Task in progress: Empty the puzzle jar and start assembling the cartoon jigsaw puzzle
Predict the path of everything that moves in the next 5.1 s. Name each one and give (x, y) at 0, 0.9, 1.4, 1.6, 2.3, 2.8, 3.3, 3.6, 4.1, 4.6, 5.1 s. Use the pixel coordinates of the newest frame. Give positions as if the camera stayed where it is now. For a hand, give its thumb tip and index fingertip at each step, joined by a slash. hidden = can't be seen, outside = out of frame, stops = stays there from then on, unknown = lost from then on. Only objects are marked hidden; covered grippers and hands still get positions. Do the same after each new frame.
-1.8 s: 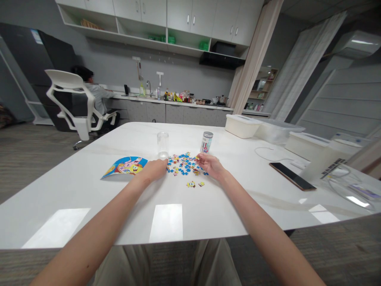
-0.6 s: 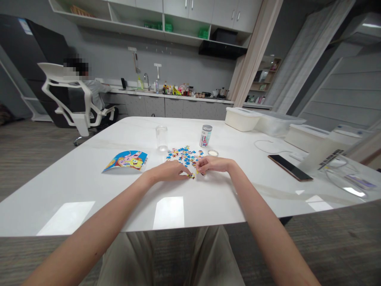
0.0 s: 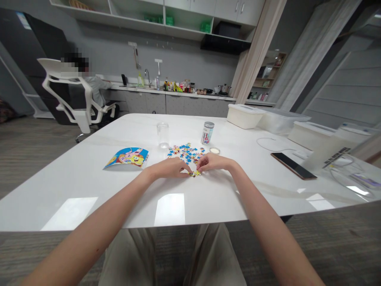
right hand: (199, 173)/(197, 173) (199, 174)/(198, 174) (197, 171)/(197, 172) (196, 167)/(197, 169) (198, 165)/(199, 168) (198, 168)/(197, 171) (195, 173)/(195, 174) (195, 174)/(195, 174) (196, 173)/(195, 174) (198, 167)/(198, 171) (199, 157)/(201, 164)

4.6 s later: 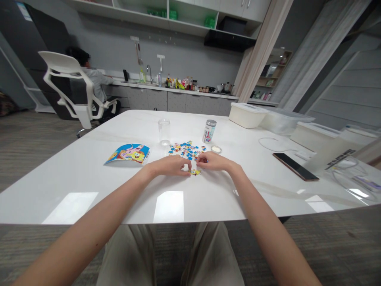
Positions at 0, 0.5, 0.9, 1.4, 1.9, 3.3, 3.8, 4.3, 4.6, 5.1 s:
yellow puzzle piece with dark markings: hidden hidden (208, 165) (208, 165) (208, 165) (202, 169) (201, 172) (201, 175) (201, 175) (207, 162)
right hand: (199, 165)/(198, 169) (200, 155)/(202, 162) (208, 154)/(208, 157) (208, 155)/(211, 164) (207, 163)/(210, 165) (204, 170)/(202, 172) (204, 173)/(199, 172) (203, 174)/(201, 172) (202, 178)/(201, 175) (212, 167)/(210, 167)

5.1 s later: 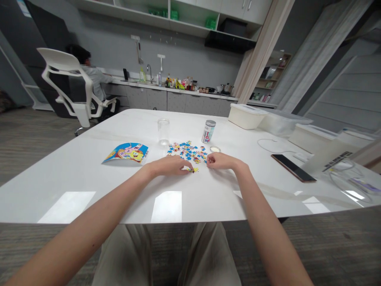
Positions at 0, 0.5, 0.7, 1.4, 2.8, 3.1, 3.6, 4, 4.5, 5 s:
yellow patterned puzzle piece: hidden hidden hidden hidden (174, 149) (184, 151) (190, 156) (194, 159) (199, 160) (198, 161)
left hand: (188, 171)/(193, 171) (188, 172)/(195, 168) (181, 169)/(187, 160) (173, 162)/(177, 159) (170, 157)/(170, 155) (186, 153)/(183, 156) (193, 157)/(188, 161) (189, 171)/(190, 167) (189, 172)/(193, 174) (188, 172)/(193, 173)
right hand: (211, 167)/(209, 167) (208, 159)/(206, 159) (202, 162)/(200, 160) (201, 164)/(198, 162) (203, 161)/(202, 160) (195, 156)/(194, 157) (193, 156)/(194, 161) (195, 159)/(196, 164) (200, 160)/(202, 165) (200, 161)/(202, 165)

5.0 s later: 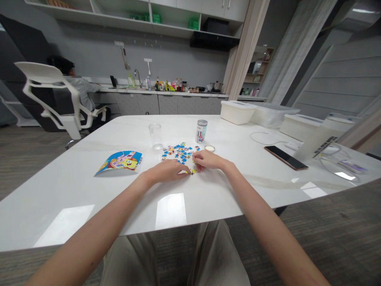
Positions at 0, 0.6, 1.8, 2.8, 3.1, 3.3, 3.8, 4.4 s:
yellow patterned puzzle piece: (193, 162) (194, 164) (193, 165) (194, 174) (193, 175) (192, 175) (192, 179) (192, 179)
right hand: (195, 162)/(197, 166) (194, 164)/(196, 167) (196, 164)/(193, 166) (196, 173)/(195, 173) (195, 173)/(195, 174) (194, 174)/(194, 174) (192, 176)/(193, 176) (195, 164)/(196, 166)

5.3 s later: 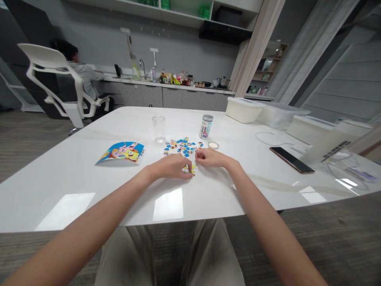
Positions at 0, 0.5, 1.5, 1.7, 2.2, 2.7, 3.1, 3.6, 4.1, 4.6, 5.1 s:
yellow patterned puzzle piece: (193, 174) (183, 175) (185, 174) (186, 175) (186, 176) (185, 177) (187, 175) (188, 177) (188, 174) stops
left hand: (189, 176)/(189, 173) (180, 179)/(181, 174) (180, 179)/(181, 176) (179, 178)/(181, 176) (180, 179)/(184, 174) (181, 179)/(182, 176) (182, 178)/(186, 175) (183, 179)/(186, 177) (186, 178)/(188, 175) (186, 169)/(188, 171) (185, 172)/(186, 173)
right hand: (198, 161)/(197, 162) (199, 161)/(199, 163) (199, 163)/(199, 165) (199, 162)/(199, 165) (199, 162)/(199, 165) (199, 162)/(199, 165) (199, 162)/(198, 164) (202, 150)/(201, 152) (205, 151)/(202, 150) (200, 158)/(198, 156) (202, 157)/(201, 157)

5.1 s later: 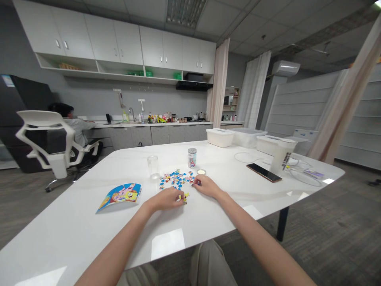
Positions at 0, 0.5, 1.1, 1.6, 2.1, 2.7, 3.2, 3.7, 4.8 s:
right hand: (195, 185)/(194, 185) (199, 181)/(196, 181) (204, 181)/(201, 181) (207, 180)/(204, 179) (205, 181)/(201, 179) (208, 185)/(200, 182) (208, 182)/(200, 181) (204, 181)/(199, 181) (199, 184)/(198, 183)

